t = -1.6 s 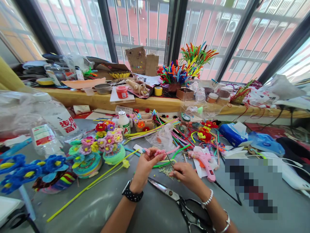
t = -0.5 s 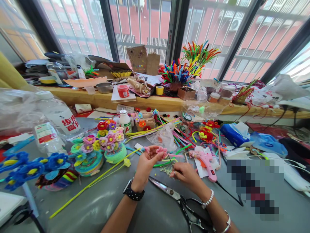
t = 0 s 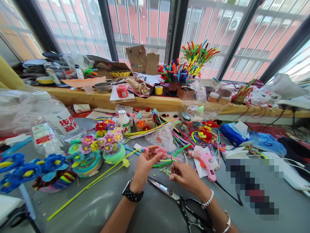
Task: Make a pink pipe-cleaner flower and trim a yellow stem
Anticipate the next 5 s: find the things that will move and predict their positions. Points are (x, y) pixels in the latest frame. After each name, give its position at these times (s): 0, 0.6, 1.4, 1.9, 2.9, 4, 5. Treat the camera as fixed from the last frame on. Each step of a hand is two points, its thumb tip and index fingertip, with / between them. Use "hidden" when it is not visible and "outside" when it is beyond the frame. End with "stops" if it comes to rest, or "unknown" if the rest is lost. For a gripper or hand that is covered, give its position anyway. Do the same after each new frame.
left hand: (163, 153)/(160, 148) (164, 154)/(160, 149) (163, 153)/(158, 148) (163, 154)/(158, 148) (164, 154)/(160, 149) (164, 154)/(159, 151) (158, 151)/(150, 144)
right hand: (167, 176)/(173, 177) (167, 176)/(174, 180) (168, 177)/(175, 178) (168, 176)/(175, 181) (167, 176)/(170, 179) (168, 174)/(170, 182) (174, 176)/(171, 180)

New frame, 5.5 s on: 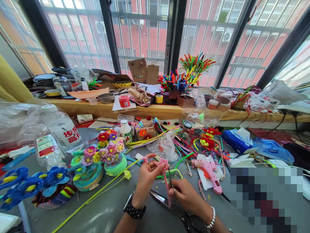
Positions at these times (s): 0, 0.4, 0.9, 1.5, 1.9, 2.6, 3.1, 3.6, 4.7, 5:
pink pipe-cleaner flower: (163, 164) (161, 163) (165, 166) (165, 166) (164, 164) (168, 173) (173, 175) (173, 176) (165, 168) (163, 167)
small metal scissors: (170, 179) (170, 178) (171, 181) (172, 181) (171, 179) (181, 169) (188, 170) (188, 171) (176, 179) (172, 182)
left hand: (165, 163)/(155, 156) (163, 162)/(153, 154) (166, 165)/(158, 158) (166, 165)/(159, 159) (167, 165)/(163, 165) (174, 173)/(169, 175) (175, 174)/(173, 181) (175, 173)/(176, 185) (168, 167)/(168, 178) (167, 166)/(166, 178)
right hand: (165, 189)/(173, 199) (167, 185)/(177, 198) (170, 189)/(171, 199) (167, 185)/(175, 199) (169, 186)/(175, 197) (177, 176)/(177, 186) (179, 175)/(175, 185) (178, 177)/(178, 188) unknown

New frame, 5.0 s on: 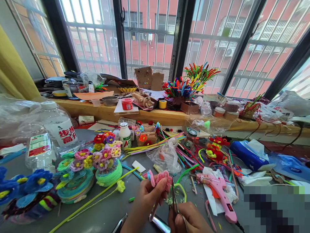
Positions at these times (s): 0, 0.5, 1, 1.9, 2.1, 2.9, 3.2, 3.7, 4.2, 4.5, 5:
pink pipe-cleaner flower: (164, 179) (163, 179) (164, 182) (174, 204) (182, 181) (164, 179) (166, 181) (165, 180) (165, 178) stops
small metal scissors: (174, 201) (177, 199) (178, 202) (194, 189) (202, 180) (172, 200) (172, 199) (173, 198) (174, 201) (173, 198) (170, 200)
left hand: (169, 179)/(167, 195) (169, 178)/(165, 195) (169, 180)/(166, 197) (180, 202)/(177, 214) (172, 185)/(171, 183) (165, 177)/(166, 178) (166, 179)/(166, 181) (166, 177)/(166, 177) (167, 177)/(167, 183) (167, 177)/(166, 182) (162, 174)/(163, 173)
right hand: (177, 215)/outside (179, 212)/(181, 231) (183, 221)/outside (180, 198)/(179, 209) (188, 182)/(187, 193) (168, 216)/(161, 221) (171, 216)/(160, 227) (172, 204)/outside (172, 216)/(173, 232) (170, 215)/(181, 231) (172, 215)/(164, 232)

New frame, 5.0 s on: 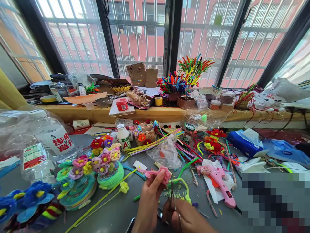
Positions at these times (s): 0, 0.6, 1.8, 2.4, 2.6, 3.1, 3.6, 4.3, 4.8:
pink pipe-cleaner flower: (164, 175) (169, 175) (169, 180) (166, 175) (167, 176) (168, 179) (168, 176) (167, 175) (161, 172)
small metal scissors: (172, 195) (176, 192) (177, 198) (180, 191) (180, 193) (179, 195) (181, 194) (178, 195) (179, 188)
left hand: (163, 172)/(163, 171) (172, 175)/(171, 174) (172, 178)/(169, 186) (170, 174)/(169, 177) (172, 178)/(170, 176) (172, 181)/(167, 178) (169, 176)/(169, 174) (170, 176)/(170, 174) (163, 171)/(162, 174)
right hand: (174, 211)/(169, 226) (174, 203)/(171, 217) (178, 211)/(175, 221) (177, 204)/(182, 220) (175, 209)/(181, 217) (177, 210)/(188, 219) (177, 207)/(189, 220) (174, 210)/(187, 218) (173, 200)/(185, 220)

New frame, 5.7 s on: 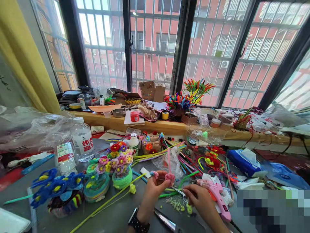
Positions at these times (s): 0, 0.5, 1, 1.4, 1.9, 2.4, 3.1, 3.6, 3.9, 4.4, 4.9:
pink pipe-cleaner flower: (170, 179) (172, 180) (171, 183) (173, 180) (174, 182) (174, 179) (175, 182) stops
left hand: (172, 180)/(169, 176) (175, 183)/(174, 182) (175, 183)/(172, 185) (175, 182)/(173, 177) (176, 184)/(173, 184) (175, 182)/(172, 180) (176, 183)/(173, 179) (177, 184)/(174, 180) (177, 185)/(171, 180) (176, 185)/(170, 181) (174, 184)/(171, 174)
right hand: (184, 189)/(182, 194) (174, 181)/(171, 185) (176, 184)/(173, 188) (178, 183)/(174, 181) (179, 184)/(176, 186) (179, 182)/(177, 183) (180, 184)/(178, 180) (179, 185)/(176, 182) (179, 185)/(178, 188) (178, 185)/(178, 189) (179, 184)/(176, 181)

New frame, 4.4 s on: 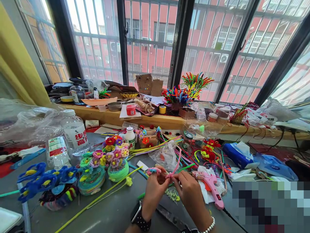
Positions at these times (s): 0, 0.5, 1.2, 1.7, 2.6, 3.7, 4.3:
left hand: (172, 178)/(166, 174) (170, 176)/(167, 167) (170, 175)/(164, 170) (170, 176)/(167, 171) (170, 175)/(172, 175) (171, 177)/(171, 184) (176, 183)/(178, 185)
right hand: (173, 177)/(173, 181) (175, 177)/(171, 174) (173, 178)/(172, 178) (173, 180)/(170, 178) (176, 181)/(176, 187) (178, 183)/(178, 182) (178, 180)/(176, 179)

